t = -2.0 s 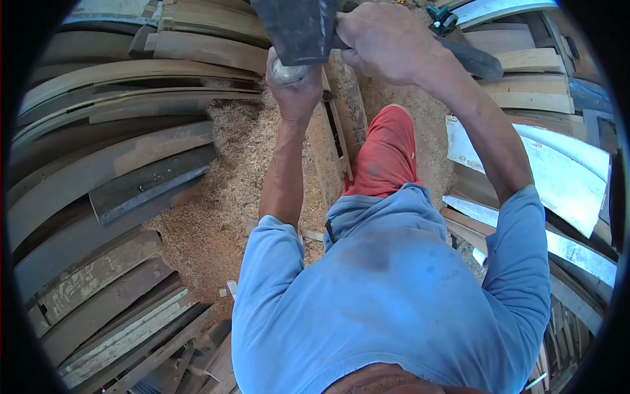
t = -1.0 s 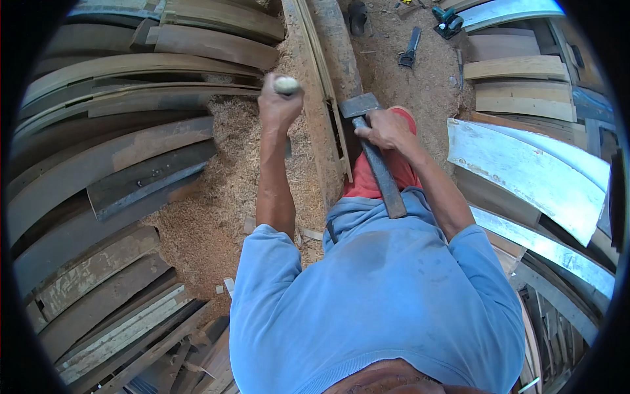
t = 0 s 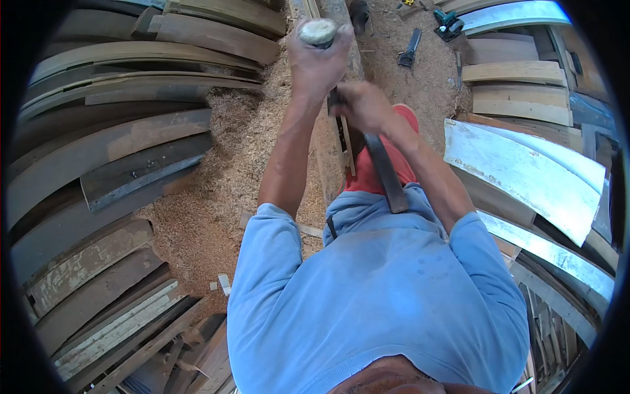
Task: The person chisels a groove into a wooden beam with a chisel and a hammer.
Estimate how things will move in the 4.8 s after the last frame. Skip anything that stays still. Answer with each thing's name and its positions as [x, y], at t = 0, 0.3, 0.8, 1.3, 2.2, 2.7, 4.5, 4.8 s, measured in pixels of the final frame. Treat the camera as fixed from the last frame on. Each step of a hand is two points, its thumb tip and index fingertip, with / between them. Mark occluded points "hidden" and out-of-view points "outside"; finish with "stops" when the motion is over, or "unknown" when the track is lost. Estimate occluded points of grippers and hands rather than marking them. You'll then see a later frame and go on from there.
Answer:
square-headed hammer with dark handle: [374, 146] [374, 146] [374, 146] [374, 146] [374, 146] [364, 139] [477, 158] [380, 207]
chisel with pale mushroomed handle end: [326, 67] [336, 65] [399, 120] [401, 149] [402, 148] [389, 131] [438, 114] [345, 126]
long grooved wooden beam: [328, 74] [328, 74] [328, 74] [328, 74] [326, 43] [314, 60] [344, 76] [354, 172]
left hand: [348, 30]/[332, 33] [362, 33]/[343, 32] [418, 159]/[425, 147] [336, 94]/[318, 100] [344, 113]/[319, 94] [357, 134]/[324, 107] [364, 227]/[340, 208] [365, 244]/[358, 240]
right hand: [336, 109]/[339, 101] [335, 103]/[333, 93] [394, 99]/[379, 94] [391, 130]/[389, 130] [385, 134]/[388, 140] [372, 127]/[378, 125] [432, 125]/[426, 125] [346, 152]/[348, 141]

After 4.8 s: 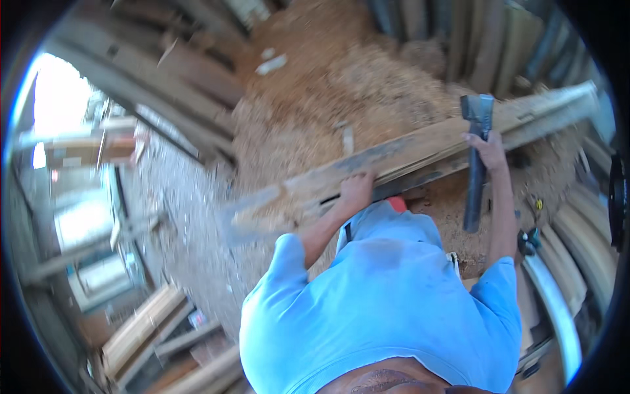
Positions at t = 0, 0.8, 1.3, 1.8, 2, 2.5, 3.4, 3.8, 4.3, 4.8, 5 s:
square-headed hammer with dark handle: [476, 153] [440, 159] [485, 182] [483, 188] [478, 184] [478, 207] [484, 294] [488, 290] [495, 288] [501, 287] [489, 287]
chisel with pale mushroomed handle end: [485, 133] [432, 146] [495, 168] [492, 182] [479, 179] [472, 199] [506, 199] [524, 191] [555, 190] [551, 195] [545, 194]
long grooved wooden beam: [448, 150] [457, 145] [464, 155] [519, 101] stops
left hand: [368, 186]/[369, 178] [344, 195]/[342, 181] [404, 177]/[401, 158] [432, 225]/[440, 198] [439, 214]/[445, 178] [443, 220]/[458, 197] [491, 208]/[499, 204] [521, 199]/[528, 194] [554, 196]/[560, 191] [551, 205]/[552, 198] [544, 202]/[546, 196]
right hand: [468, 137]/[472, 139] [426, 152]/[434, 145] [478, 169]/[482, 171] [492, 173]/[487, 171] [495, 162]/[486, 159] [492, 187]/[479, 182] [494, 282]/[492, 283] [492, 278]/[490, 280] [471, 293]/[468, 293] [501, 280]/[499, 281] [491, 278]/[490, 279]

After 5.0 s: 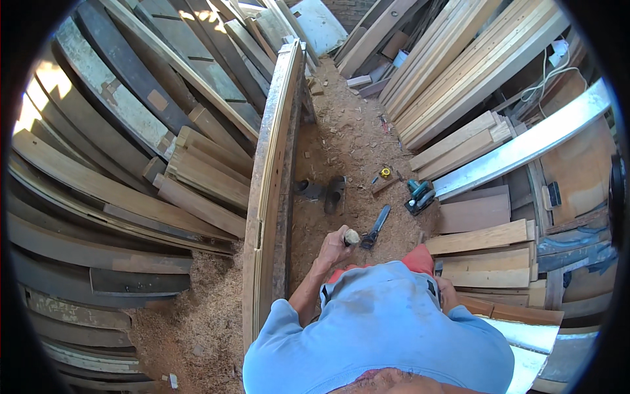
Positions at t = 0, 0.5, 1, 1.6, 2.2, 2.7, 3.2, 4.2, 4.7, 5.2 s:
square-headed hammer with dark handle: [438, 286] [438, 277] [426, 273] [428, 291] [423, 297] [418, 327] [391, 356] [271, 316] [255, 335] [257, 332]
chisel with pale mushroomed handle end: [346, 238] [330, 250] [332, 268] [348, 261] [284, 345] [246, 370] [247, 368] [249, 378] outside outside
long grooved wooden beam: [264, 202] [264, 202] [264, 202] [264, 202] [264, 202] [264, 202] [264, 202] [264, 202] [294, 297] [307, 291]
left hand: [354, 242]/[349, 237] [340, 253]/[334, 247] [341, 269]/[336, 265] [356, 264]/[352, 257] [297, 331]/[291, 326] [255, 360]/[249, 356] [264, 369]/[261, 361] [257, 366]/[256, 365] outside outside
right hand: [432, 278]/[432, 280] [429, 276]/[430, 279] [419, 267]/[420, 271] [422, 289]/[423, 292] [416, 300]/[419, 301] [410, 322]/[413, 323] [384, 361]/[389, 362] [268, 324]/[265, 314] [255, 345]/[251, 334] [260, 341]/[256, 332]

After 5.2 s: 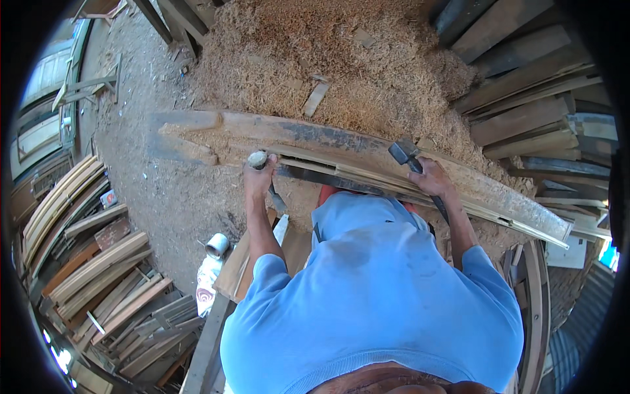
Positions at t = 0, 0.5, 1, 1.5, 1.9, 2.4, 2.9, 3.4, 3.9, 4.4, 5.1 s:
square-headed hammer with dark handle: [421, 174] [428, 172] [432, 178] [406, 173] [348, 155] [355, 167] [357, 170] [318, 137] [297, 134] [282, 128] [173, 56]
chisel with pale mushroomed handle end: [266, 180] [270, 178] [286, 178] [263, 169] [210, 159] [210, 161] [208, 166] [216, 159] [221, 157] [175, 172] [155, 134]
long grooved wooden beam: [413, 191] [422, 189] [420, 188] [393, 177] [331, 163] [337, 172] [336, 173] [334, 162] [316, 158] [287, 163] [287, 163]
left hand: [275, 156]/[272, 159] [271, 151]/[260, 144] [283, 147]/[281, 152] [254, 140]/[254, 144] [204, 134]/[203, 135] [207, 141]/[204, 146] [205, 148]/[202, 147] [212, 136]/[209, 140] [212, 131]/[211, 136] [165, 149]/[162, 150] [151, 111]/[152, 115]
right hand: [411, 175]/[416, 166] [420, 176]/[420, 160] [424, 194]/[428, 169] [400, 190]/[406, 163] [339, 174]/[346, 146] [340, 181]/[353, 149] [339, 186]/[354, 156] [303, 154]/[311, 133] [282, 145]/[289, 130] [256, 136]/[272, 123] [151, 84]/[163, 69]

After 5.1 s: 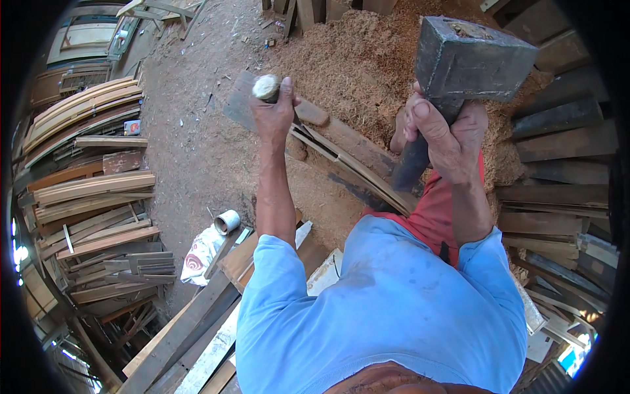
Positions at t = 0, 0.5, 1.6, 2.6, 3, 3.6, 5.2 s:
square-headed hammer with dark handle: [448, 103] [436, 94] [333, 83] [350, 39] [332, 77] [308, 76] [339, 59]
chisel with pale mushroomed handle end: [281, 105] [282, 101] [285, 107] [276, 114] [291, 110] [282, 130] [298, 117]
left hand: [288, 80]/[286, 84] [291, 81]/[277, 79] [302, 87]/[294, 91] [287, 89]/[282, 93] [306, 91]/[299, 93] [298, 114]/[291, 117] [315, 101]/[306, 100]
right hand: [414, 104]/[411, 90] [409, 90]/[404, 75] [329, 90]/[336, 83] [307, 26]/[303, 6] [325, 81]/[331, 71] [293, 101]/[297, 80] [318, 85]/[328, 69]

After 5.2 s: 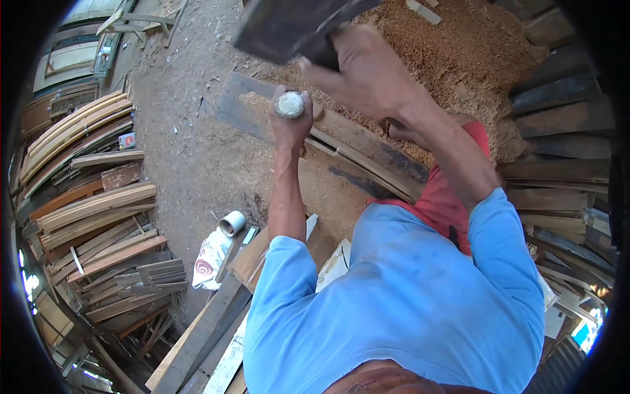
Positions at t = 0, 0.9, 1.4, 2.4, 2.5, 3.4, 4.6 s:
square-headed hammer with dark handle: [330, 49] [336, 105] [421, 74] [340, 103] [331, 107] [428, 121] [351, 84]
chisel with pale mushroomed handle end: [292, 113] [267, 120] [283, 110] [294, 133] [297, 142] [279, 114] [293, 136]
left hand: [308, 94]/[299, 95] [280, 103]/[274, 100] [293, 82]/[286, 89] [309, 113]/[301, 108] [313, 119]/[304, 114] [289, 87]/[281, 94] [309, 119]/[302, 122]
right hand: [310, 80]/[319, 61] [328, 124]/[321, 108] [385, 86]/[381, 71] [326, 117]/[328, 104] [323, 123]/[320, 107] [410, 137]/[410, 121] [338, 107]/[348, 88]

